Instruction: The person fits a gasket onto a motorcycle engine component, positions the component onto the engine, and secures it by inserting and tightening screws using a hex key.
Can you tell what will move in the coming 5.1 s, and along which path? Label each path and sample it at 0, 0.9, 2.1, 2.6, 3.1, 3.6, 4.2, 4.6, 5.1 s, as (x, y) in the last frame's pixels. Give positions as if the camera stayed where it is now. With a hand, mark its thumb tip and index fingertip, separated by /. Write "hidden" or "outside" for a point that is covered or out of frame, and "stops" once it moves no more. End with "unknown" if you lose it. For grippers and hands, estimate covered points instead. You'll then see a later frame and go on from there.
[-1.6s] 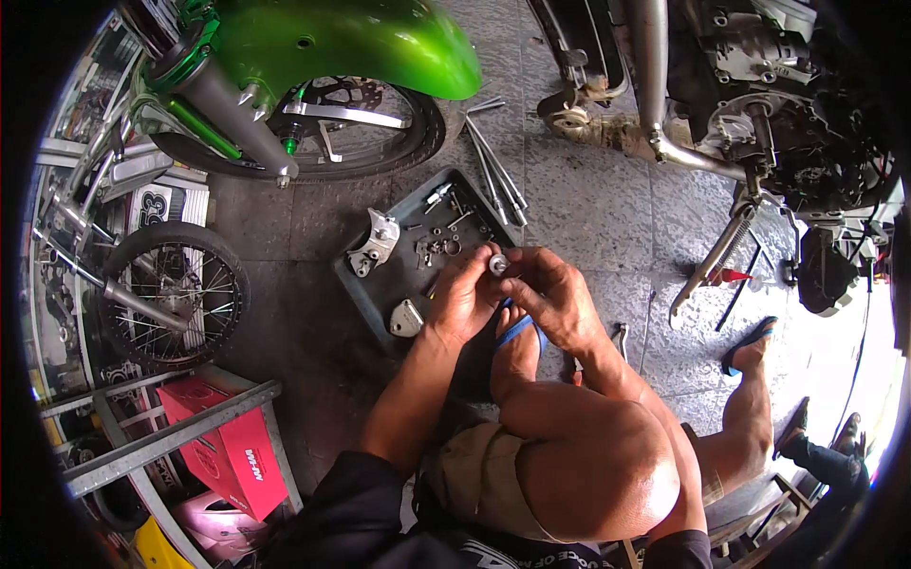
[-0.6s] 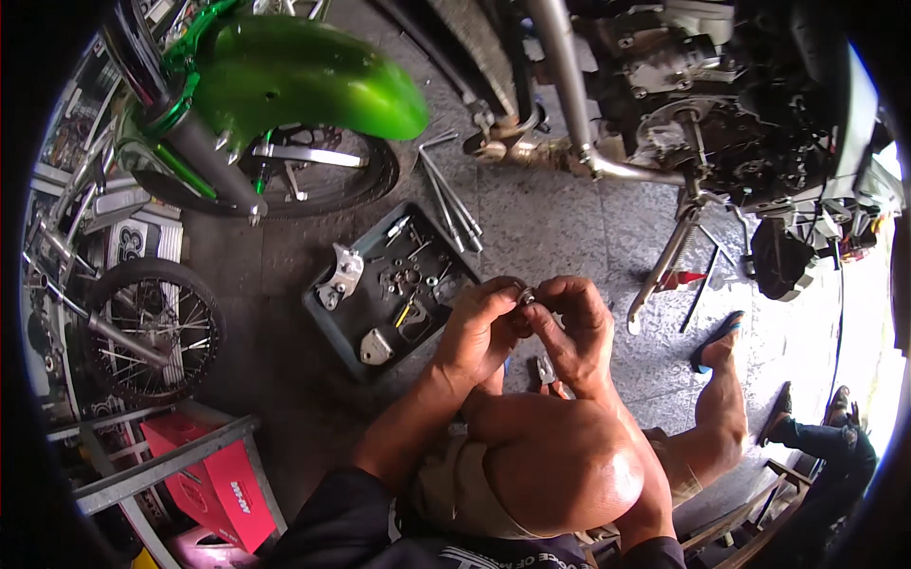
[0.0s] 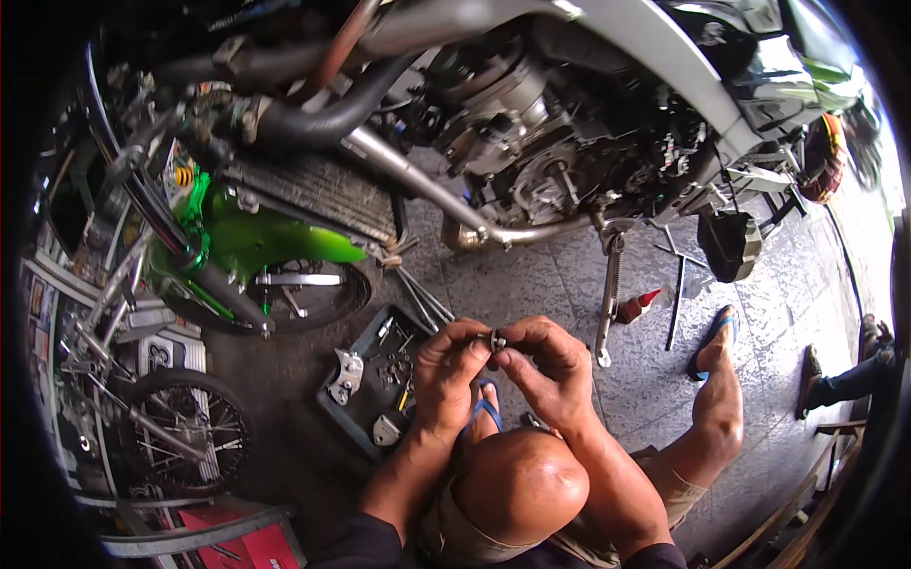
small steel bolt: (500, 341) (813, 362) (827, 405) (829, 413) hidden hidden hidden hidden hidden
small round metal washer: (494, 340) (814, 360) (846, 364) (833, 404) hidden hidden hidden hidden hidden
left hand: (480, 342)/(486, 334) (814, 377)/(814, 352) (846, 362)/(843, 365) (829, 414)/(833, 395) (816, 409)/(811, 396) (687, 330)/(675, 337) outside/(516, 544) (564, 547)/(552, 527) (431, 551)/(317, 517)
right hand: (501, 354)/(505, 338) (808, 372)/(813, 362) (822, 413)/(826, 408) (825, 422)/(827, 415) (823, 424)/(823, 418) (740, 304)/(741, 293) (565, 94)/(568, 90) (549, 81)/(556, 80) (554, 79)/(562, 73)

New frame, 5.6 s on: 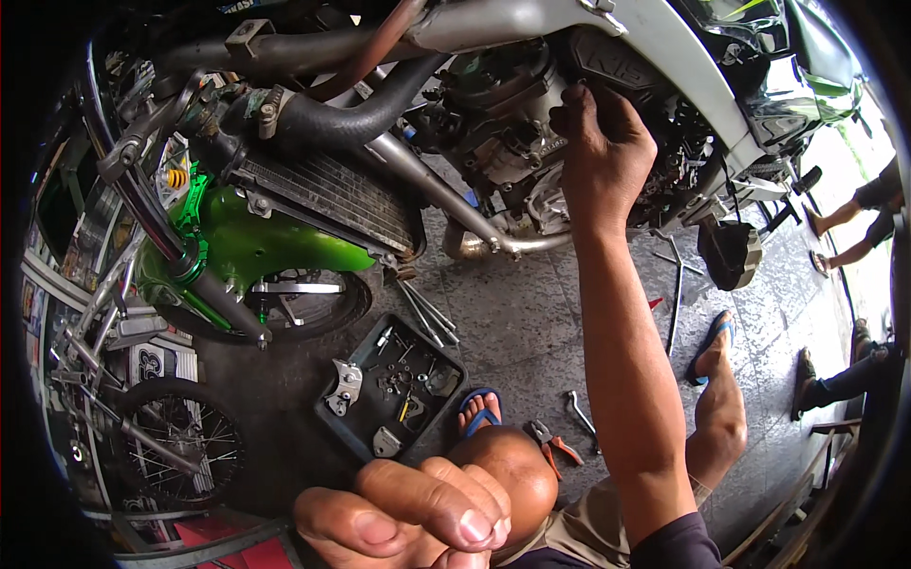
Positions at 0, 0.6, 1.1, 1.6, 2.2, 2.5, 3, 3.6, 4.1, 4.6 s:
left hand: (495, 565)/(364, 525) (620, 501)/(637, 500) (552, 568)/(539, 551) (530, 565)/(516, 543) outside/(488, 548) (497, 563)/(484, 543) (370, 473)/(360, 466) (514, 553)/(501, 542) (555, 555)/(547, 551) (580, 561)/(553, 534)
right hand: (582, 92)/(576, 91) (601, 85)/(600, 77) (608, 69)/(598, 80) (614, 63)/(612, 55) (591, 54)/(588, 43) (610, 56)/(604, 43) (610, 41)/(595, 28) (636, 57)/(618, 52) (601, 82)/(593, 77) (599, 76)/(585, 76)

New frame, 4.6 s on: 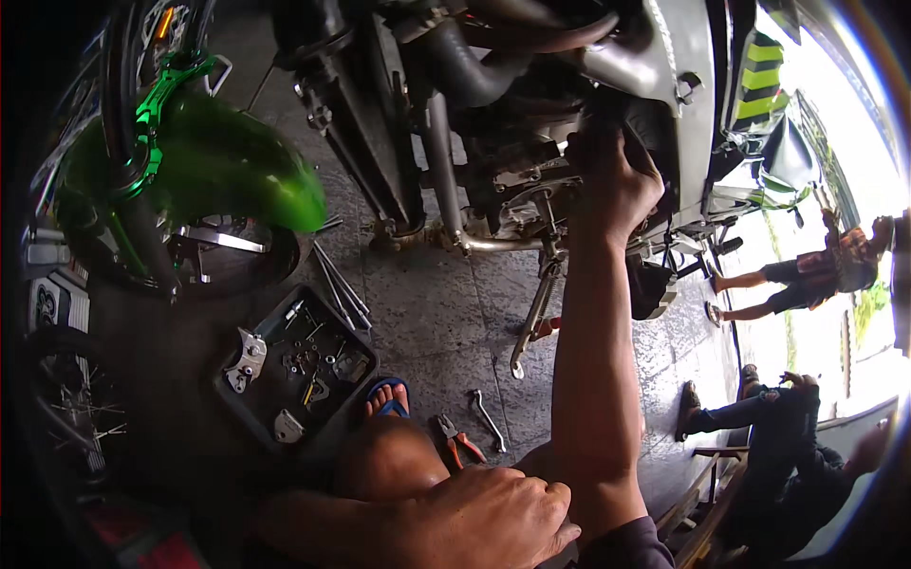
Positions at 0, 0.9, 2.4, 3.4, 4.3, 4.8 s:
left hand: (574, 533)/(536, 515) (560, 497)/(547, 460) (567, 465)/(539, 434) (579, 419)/(557, 417) (563, 398)/(551, 402) (559, 344)/(551, 357)
right hand: (618, 124)/(603, 118) (642, 111)/(634, 107) (586, 118)/(584, 122) (586, 117)/(585, 116) (572, 119)/(551, 129) (665, 176)/(649, 168)

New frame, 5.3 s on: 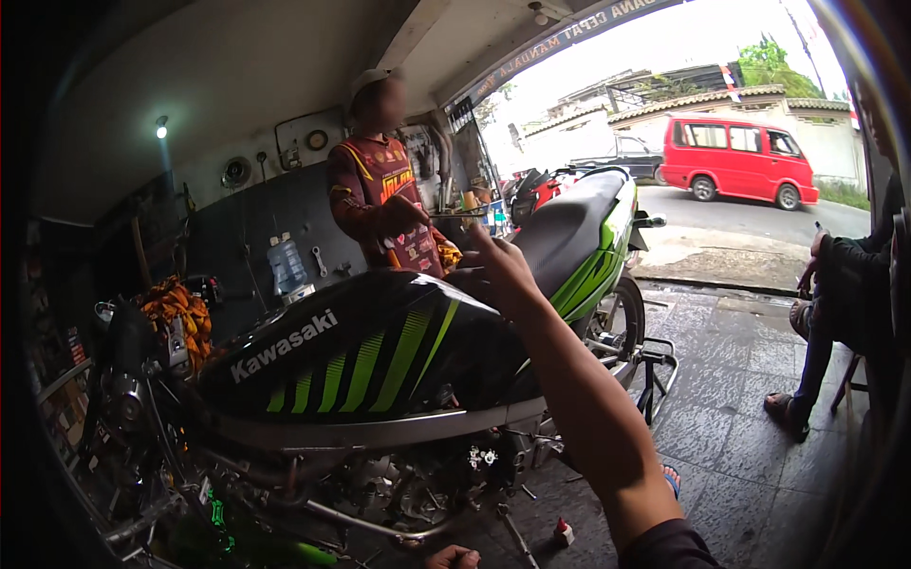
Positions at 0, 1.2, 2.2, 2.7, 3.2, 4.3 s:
steel hex key: (455, 213) (436, 500) (413, 503) (424, 505) (424, 499) (403, 494)
left hand: (477, 552)/(479, 563) (403, 472)/(422, 467) (386, 461)/(396, 463) (396, 468)/(410, 460) (395, 466)/(403, 461) (385, 456)/(377, 453)
right hand: (476, 223)/(467, 240) (420, 487)/(415, 475) (419, 513)/(417, 501) (433, 519)/(426, 505) (430, 517)/(427, 508) (413, 527)/(417, 508)

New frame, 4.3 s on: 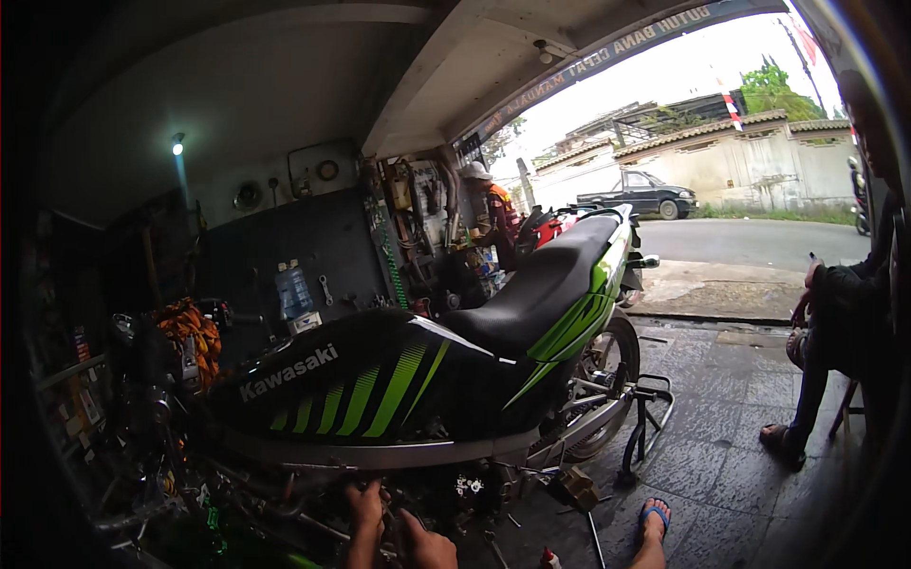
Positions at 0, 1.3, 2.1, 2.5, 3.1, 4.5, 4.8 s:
right hand: (398, 543)/(404, 527) (406, 521)/(403, 521) (391, 526)/(396, 508) (398, 523)/(406, 511) (389, 525)/(393, 516) (395, 526)/(401, 520) (379, 528)/(393, 511)

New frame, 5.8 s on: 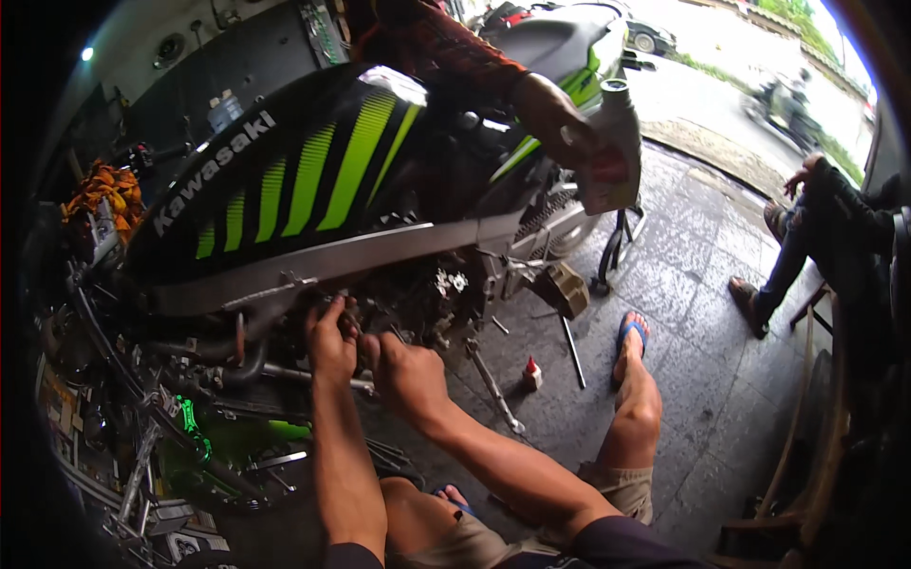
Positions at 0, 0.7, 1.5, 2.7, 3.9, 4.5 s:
gray plastic oil bottle: (611, 151) (620, 273) (556, 402) (532, 409) (532, 409) hidden
left hand: (339, 299)/(336, 296) (343, 294)/(342, 291) (334, 296)/(336, 296) (335, 298)/(334, 299) (374, 309)/(370, 294) (368, 345)/(378, 336)
right hand: (368, 348)/(381, 336) (633, 299)/(621, 265) (551, 416)/(562, 395) (354, 367)/(355, 348) (358, 334)/(360, 309) (362, 315)/(363, 300)

